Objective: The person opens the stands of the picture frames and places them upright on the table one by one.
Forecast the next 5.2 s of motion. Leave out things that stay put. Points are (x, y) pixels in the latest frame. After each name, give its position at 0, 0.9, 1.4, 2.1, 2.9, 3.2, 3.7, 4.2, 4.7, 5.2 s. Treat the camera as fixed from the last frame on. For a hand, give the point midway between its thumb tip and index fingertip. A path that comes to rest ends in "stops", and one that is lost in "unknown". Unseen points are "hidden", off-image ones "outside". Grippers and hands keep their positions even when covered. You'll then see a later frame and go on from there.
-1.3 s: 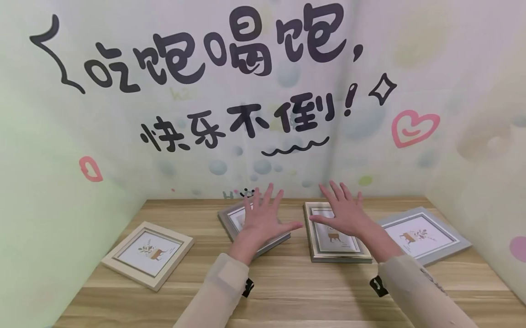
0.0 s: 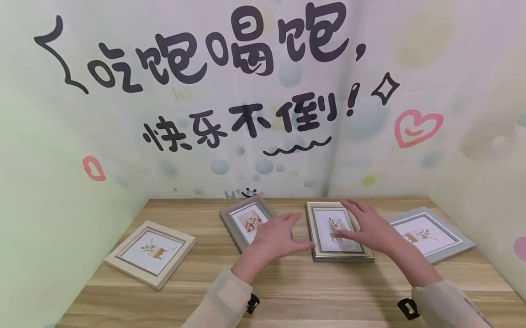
left hand: (306, 227) (312, 237) (315, 243) (318, 247) (322, 251) (323, 254) (319, 251) (315, 251) (315, 250) (314, 245)
right hand: (336, 217) (348, 231) (352, 238) (357, 244) (363, 249) stops

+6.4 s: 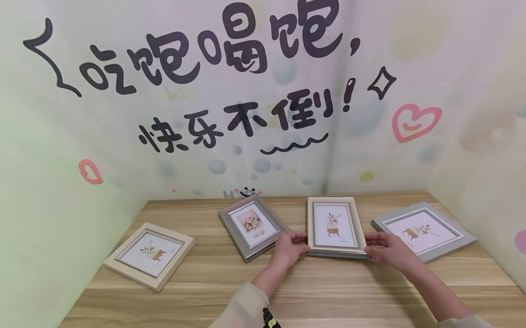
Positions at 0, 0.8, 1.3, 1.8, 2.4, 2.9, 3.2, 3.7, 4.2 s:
cream picture frame with plant print: (334, 225) (332, 214) (334, 215) (337, 215) (335, 215) (336, 221) (335, 224) (338, 225) (334, 227)
left hand: (307, 241) (305, 236) (303, 234) (307, 231) (307, 229) (307, 229) (304, 223) (328, 211) (334, 217)
right hand: (364, 243) (361, 235) (359, 242) (360, 246) (354, 243) (350, 250) (349, 254) stops

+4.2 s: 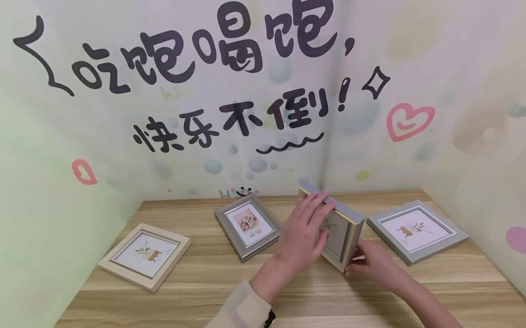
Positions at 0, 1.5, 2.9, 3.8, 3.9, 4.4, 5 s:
right hand: (342, 255) (342, 249) (328, 215) (330, 212) (330, 211) (330, 213) (336, 213)

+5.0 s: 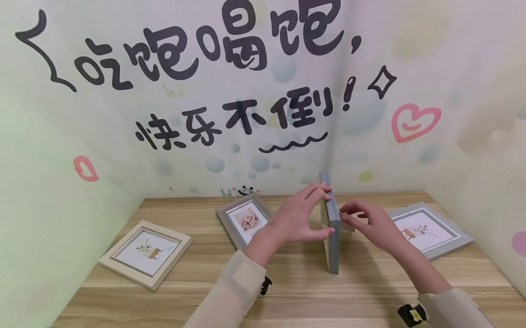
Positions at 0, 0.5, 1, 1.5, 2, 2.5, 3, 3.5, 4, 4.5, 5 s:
cream picture frame with plant print: (330, 222) (331, 223) (330, 222) (332, 223) (333, 222) (335, 224) (337, 225) (336, 223) (339, 222) (341, 218) (344, 206)
left hand: (330, 215) (331, 215) (331, 215) (332, 214) (332, 203) (314, 206) (315, 213) (307, 216) (307, 217) (308, 220) (314, 217)
right hand: (339, 214) (347, 238) (339, 257) (333, 259) (333, 257) (336, 256) (347, 256) (360, 255) (364, 251) (361, 244) (363, 227)

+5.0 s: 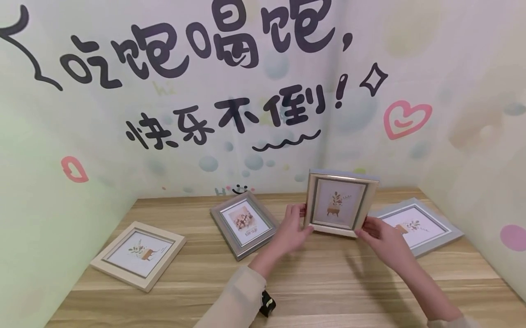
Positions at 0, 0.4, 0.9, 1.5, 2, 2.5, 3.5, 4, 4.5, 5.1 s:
cream picture frame with plant print: (338, 203) (332, 193) (334, 195) stops
left hand: (308, 215) (306, 209) (310, 214) (313, 218) (311, 218) (295, 217) (239, 227) (227, 232) (228, 237) (222, 241)
right hand: (356, 224) (355, 208) (356, 209) (357, 212) (360, 212) (341, 222) (286, 227) (275, 221) (274, 223) (272, 226)

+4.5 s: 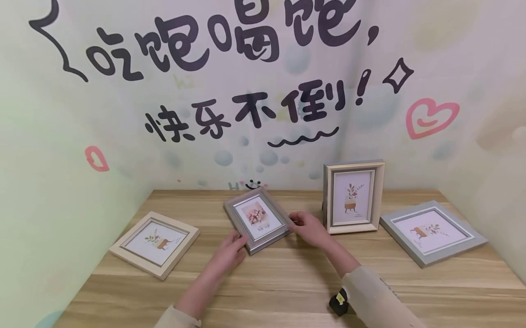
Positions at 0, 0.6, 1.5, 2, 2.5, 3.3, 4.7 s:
gray picture frame with pink flower photo: (258, 218) (256, 217) (253, 216) (253, 205) (259, 199) (266, 209) (273, 216)
left hand: (241, 232) (236, 236) (229, 232) (231, 229) (232, 225) (242, 228) (251, 204)
right hand: (288, 220) (286, 223) (281, 222) (283, 218) (288, 220) (297, 225) (300, 240)

